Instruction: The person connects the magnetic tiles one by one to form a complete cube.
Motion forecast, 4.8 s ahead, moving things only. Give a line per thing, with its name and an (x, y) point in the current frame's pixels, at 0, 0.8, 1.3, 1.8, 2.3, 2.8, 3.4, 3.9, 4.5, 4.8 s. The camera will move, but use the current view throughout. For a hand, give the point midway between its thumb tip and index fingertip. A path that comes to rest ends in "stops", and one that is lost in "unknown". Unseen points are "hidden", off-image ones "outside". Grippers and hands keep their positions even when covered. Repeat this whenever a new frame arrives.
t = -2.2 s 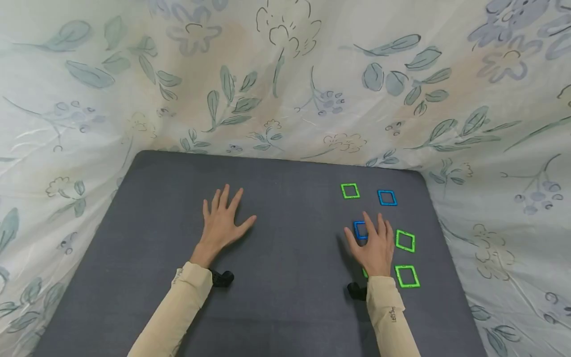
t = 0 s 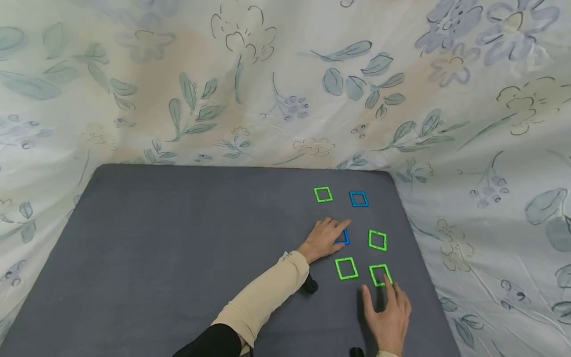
blue square magnetic tile: (339, 237) (265, 230) (260, 230) stops
green square magnetic tile: (346, 268) (346, 268) (346, 268) (346, 268) (348, 269) (347, 262) (289, 226) (275, 224) (268, 227) (270, 226)
left hand: (350, 234) (275, 226) (266, 233) (264, 232) (264, 230) (264, 232) (264, 234) (264, 233) (264, 231) (268, 224)
right hand: (379, 285) (364, 276) (357, 260) (349, 256) (348, 261) (347, 256) (289, 226) (274, 224) (268, 224) (269, 224)

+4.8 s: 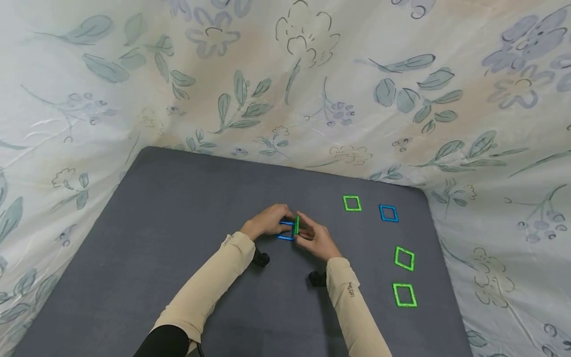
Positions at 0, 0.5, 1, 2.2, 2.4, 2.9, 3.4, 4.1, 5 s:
green square magnetic tile: (404, 295) (404, 295) (404, 295) (404, 295) (404, 295) (404, 295) (406, 295) (401, 285) (328, 231)
right hand: (297, 226) (295, 231) (296, 235) (345, 236) (380, 245) (415, 283) (407, 290) (402, 282) (329, 230)

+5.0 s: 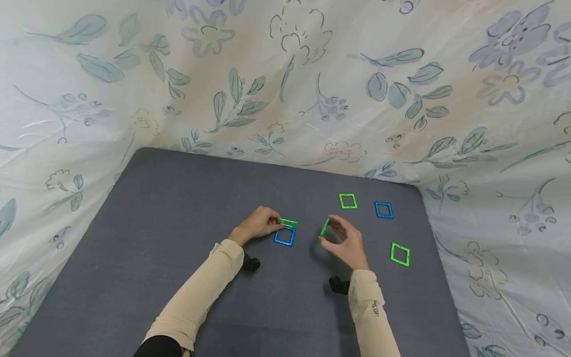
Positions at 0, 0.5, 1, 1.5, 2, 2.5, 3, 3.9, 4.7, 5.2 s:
green square magnetic tile: (325, 228) (295, 227) (295, 229) (294, 233) (294, 234) (295, 233) (295, 232) (296, 234) (293, 224) (291, 223)
left hand: (285, 227) (285, 227) (285, 227) (285, 227) (284, 229) (285, 228) (289, 222) (302, 226) (288, 219) (286, 220)
right hand: (326, 228) (298, 227) (295, 230) (292, 234) (291, 236) (292, 235) (293, 234) (291, 237) (334, 231) (373, 212)

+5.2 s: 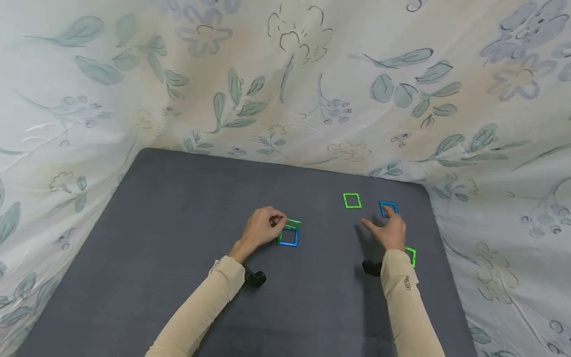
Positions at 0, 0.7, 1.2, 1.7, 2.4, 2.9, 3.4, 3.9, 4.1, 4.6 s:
green square magnetic tile: (352, 200) (353, 200) (350, 209) (346, 209) (303, 235) stops
right hand: (377, 213) (356, 203) (354, 210) (348, 209) (304, 236) (298, 238) stops

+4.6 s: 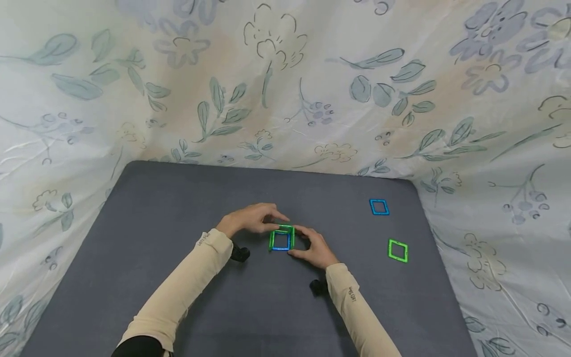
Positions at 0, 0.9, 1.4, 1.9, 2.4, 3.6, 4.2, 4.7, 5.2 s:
green square magnetic tile: (271, 239) (276, 244) (282, 242) (283, 240) (282, 238) (280, 238) stops
green square magnetic tile: (284, 229) (276, 231) (274, 232) (273, 231) (272, 228) stops
green square magnetic tile: (293, 238) (289, 230) (286, 223) (283, 222) stops
green square magnetic tile: (398, 251) (398, 251) (398, 251) (397, 251) (391, 249) (293, 227) (290, 229) stops
left hand: (285, 225) (282, 229) (281, 229) (280, 229) (279, 226) (278, 226) stops
right hand: (291, 240) (295, 235) (363, 221) (408, 244) (393, 242) (294, 226) (289, 229) stops

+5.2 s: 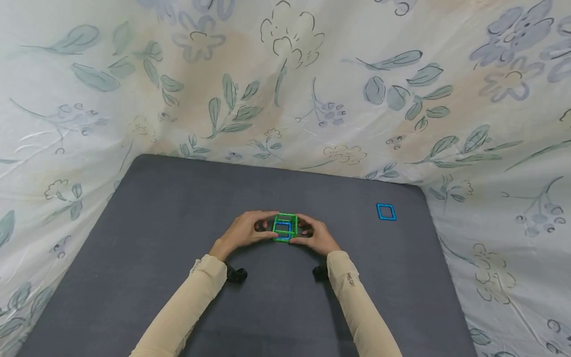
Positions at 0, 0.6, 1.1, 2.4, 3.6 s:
blue square magnetic tile: (386, 211) (386, 211) (386, 212) (375, 208) (283, 222)
right hand: (292, 229) (344, 207) (399, 205) (377, 207) (283, 221)

